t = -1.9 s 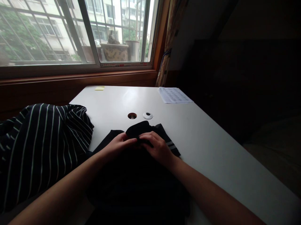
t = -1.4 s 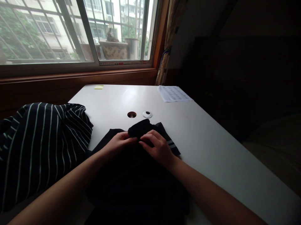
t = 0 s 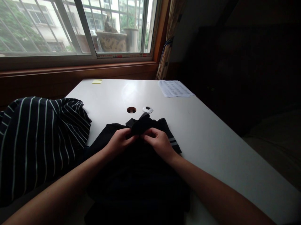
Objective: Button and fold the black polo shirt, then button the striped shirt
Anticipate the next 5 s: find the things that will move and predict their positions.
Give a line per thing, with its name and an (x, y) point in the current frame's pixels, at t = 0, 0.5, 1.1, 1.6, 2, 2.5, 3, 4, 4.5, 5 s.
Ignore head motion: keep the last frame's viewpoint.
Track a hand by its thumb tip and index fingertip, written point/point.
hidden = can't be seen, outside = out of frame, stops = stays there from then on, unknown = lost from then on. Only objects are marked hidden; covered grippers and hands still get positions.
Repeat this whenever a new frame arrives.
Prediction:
left hand: (138, 136)/(137, 136) (139, 139)/(139, 140) (136, 139)/(144, 129) (136, 134)/(138, 134) (136, 135)/(137, 135) (138, 139)/(138, 137) (137, 139)/(139, 138) (139, 143)/(140, 141) (140, 140)/(137, 144) (139, 138)/(138, 140)
right hand: (143, 136)/(143, 136) (147, 136)/(142, 126) (153, 131)/(147, 130) (158, 129)/(152, 127) (149, 136)/(145, 128) (144, 140)/(141, 137) (145, 138)/(142, 138) (145, 144)/(146, 142) (150, 139)/(146, 139) (149, 139)/(144, 139)

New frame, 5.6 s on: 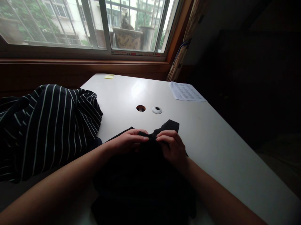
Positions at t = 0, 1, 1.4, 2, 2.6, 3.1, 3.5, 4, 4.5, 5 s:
left hand: (149, 139)/(149, 140) (150, 146)/(144, 144) (149, 145)/(144, 143) (149, 142)/(148, 137) (148, 139)/(146, 136) (149, 136)/(146, 135) (150, 132)/(146, 134) (152, 135)/(150, 138) (149, 136)/(148, 140) (139, 124)/(138, 128)
right hand: (161, 140)/(158, 140) (156, 146)/(154, 143) (155, 144)/(153, 141) (153, 143)/(154, 138) (156, 139)/(155, 137) (156, 140)/(153, 138) (158, 142)/(153, 138) (160, 142)/(153, 139) (160, 143)/(153, 141) (168, 132)/(166, 128)

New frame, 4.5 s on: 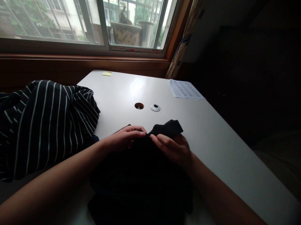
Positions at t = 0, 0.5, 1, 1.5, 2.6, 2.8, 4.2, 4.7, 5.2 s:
left hand: (147, 134)/(146, 138) (137, 121)/(136, 126) (139, 122)/(138, 124) (138, 120)/(137, 123) (150, 138)/(152, 135) (150, 137)/(149, 136) (147, 135)/(146, 134) (146, 134)/(146, 133) (146, 136)/(150, 132)
right hand: (158, 141)/(151, 138) (166, 129)/(164, 126) (162, 131)/(160, 125) (162, 130)/(159, 127) (163, 130)/(160, 124) (159, 130)/(157, 122) (151, 137)/(151, 133) (151, 137)/(151, 134) (152, 136)/(154, 133)

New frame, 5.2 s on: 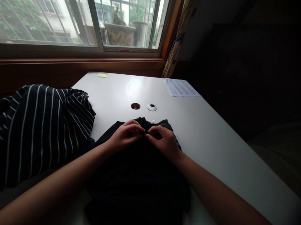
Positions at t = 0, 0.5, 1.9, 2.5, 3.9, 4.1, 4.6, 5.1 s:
left hand: (142, 136)/(146, 132) (141, 139)/(147, 136) (131, 123)/(131, 124) (129, 122)/(129, 123) (139, 133)/(145, 130) (138, 131)/(142, 130) (132, 127)/(137, 126) (129, 120)/(128, 120)
right hand: (148, 136)/(149, 133) (152, 133)/(145, 121) (157, 127)/(154, 125) (158, 127)/(155, 125) (158, 130)/(155, 127) (159, 130)/(155, 126) (156, 131)/(152, 128) (152, 137)/(147, 134)

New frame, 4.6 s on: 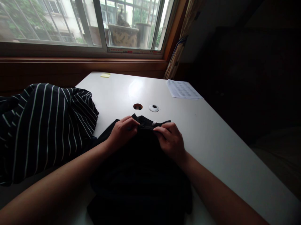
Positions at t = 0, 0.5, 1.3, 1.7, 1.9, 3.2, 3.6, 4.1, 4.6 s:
left hand: (135, 127)/(139, 126) (132, 120)/(131, 121) (134, 123)/(134, 123) (136, 127)/(137, 126) (134, 123)/(134, 123) (144, 141)/(145, 141) (142, 137)/(142, 137) stops
right hand: (158, 132)/(154, 129) (154, 137)/(149, 135) (153, 135)/(150, 126) (154, 135)/(149, 131) (157, 132)/(154, 131) (149, 144)/(145, 139) (148, 140)/(147, 138) (148, 141)/(148, 141) (150, 137)/(148, 138)

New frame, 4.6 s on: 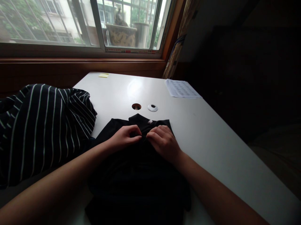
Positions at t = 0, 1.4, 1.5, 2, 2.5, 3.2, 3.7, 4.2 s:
left hand: (142, 138)/(141, 137) (143, 139)/(144, 139) (143, 139)/(144, 139) (142, 139)/(144, 139) (142, 138)/(144, 138) (141, 133)/(141, 136) (138, 131)/(138, 134) (138, 131)/(139, 133)
right hand: (149, 137)/(147, 138) (152, 139)/(150, 139) (152, 139)/(150, 138) (153, 137)/(150, 135) (153, 135)/(150, 129) (157, 131)/(155, 128) (162, 127)/(160, 126) (158, 130)/(157, 126)

